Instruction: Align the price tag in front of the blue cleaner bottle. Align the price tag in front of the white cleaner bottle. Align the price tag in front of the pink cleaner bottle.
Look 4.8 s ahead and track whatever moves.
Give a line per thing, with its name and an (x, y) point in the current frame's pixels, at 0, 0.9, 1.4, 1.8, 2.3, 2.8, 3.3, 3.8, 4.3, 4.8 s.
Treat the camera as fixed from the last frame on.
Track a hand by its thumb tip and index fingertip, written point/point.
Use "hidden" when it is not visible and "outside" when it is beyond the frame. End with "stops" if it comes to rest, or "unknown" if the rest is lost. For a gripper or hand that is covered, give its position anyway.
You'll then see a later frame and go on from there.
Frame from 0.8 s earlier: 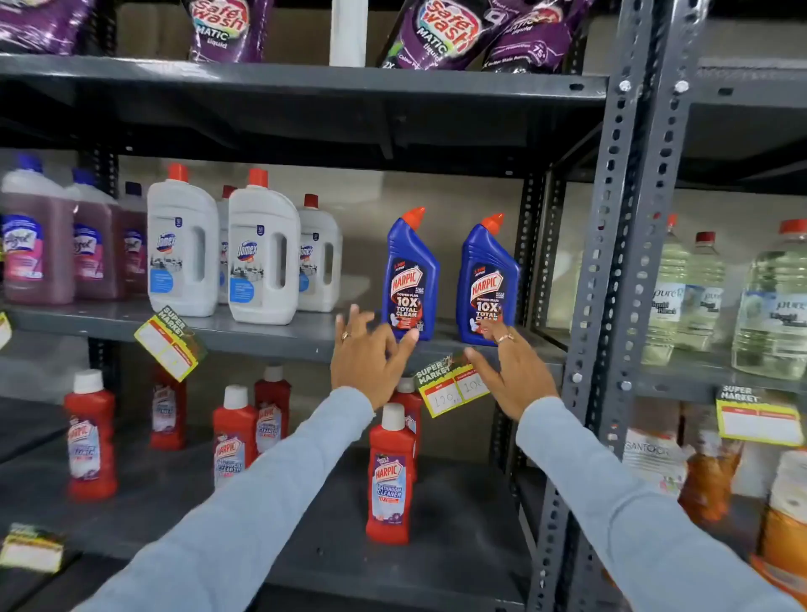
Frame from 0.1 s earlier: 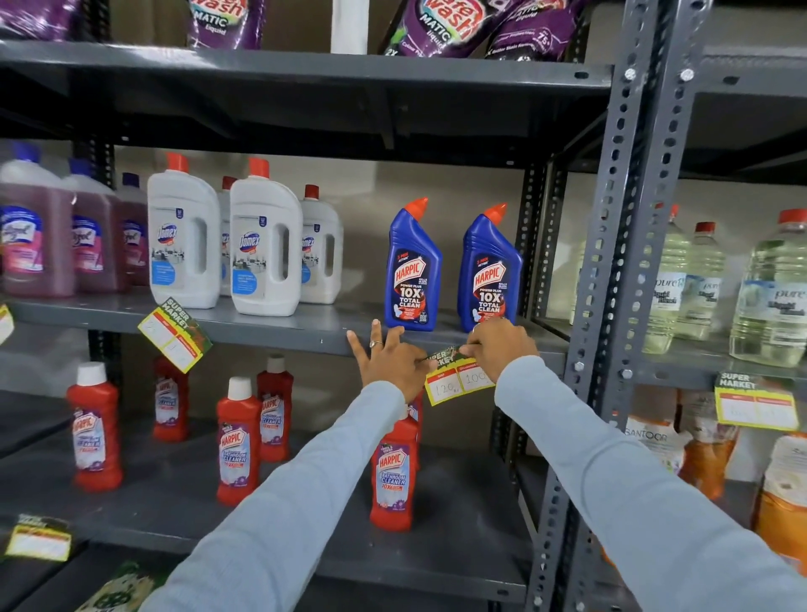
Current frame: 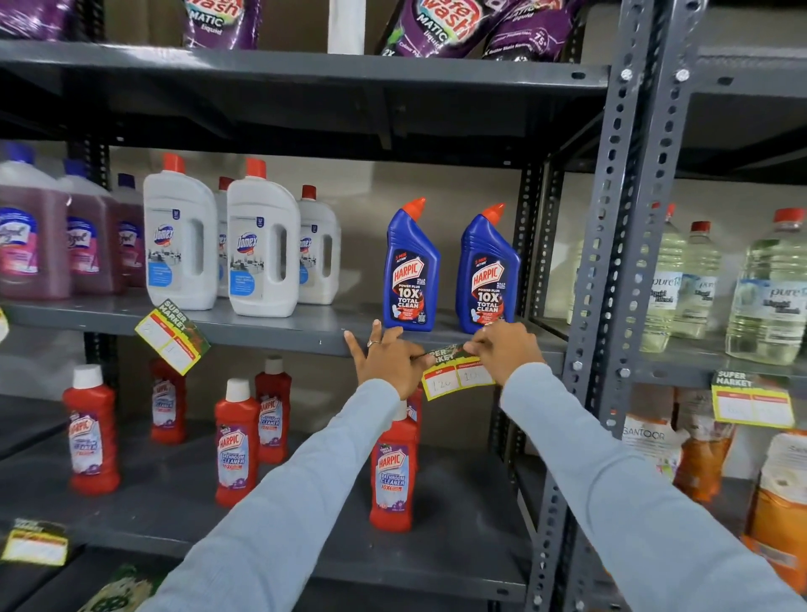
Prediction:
yellow supermarket price tag: (171, 337) (171, 337) (171, 337) (171, 337) (166, 343) (176, 341) (187, 377) (191, 347) stops
yellow supermarket price tag: (3, 324) (3, 324) (3, 324) (3, 324) (3, 324) (3, 324) (3, 324) (3, 324) (3, 324) (37, 328)
left hand: (433, 354)/(428, 355) (426, 350)/(419, 343) (431, 351)/(402, 349) (370, 364)/(355, 362) (170, 305)/(190, 289) (160, 304)/(176, 300) (157, 358)/(167, 358) (172, 321)/(175, 325) (168, 327)/(123, 326) outside
right hand: (465, 344)/(475, 344) (462, 355)/(480, 350) (457, 352)/(495, 340) (483, 354)/(487, 348) (208, 345)/(235, 353) (195, 335)/(210, 343) (191, 364)/(212, 356) (191, 328)/(213, 328) (203, 329)/(227, 325) (33, 317)/(64, 297)

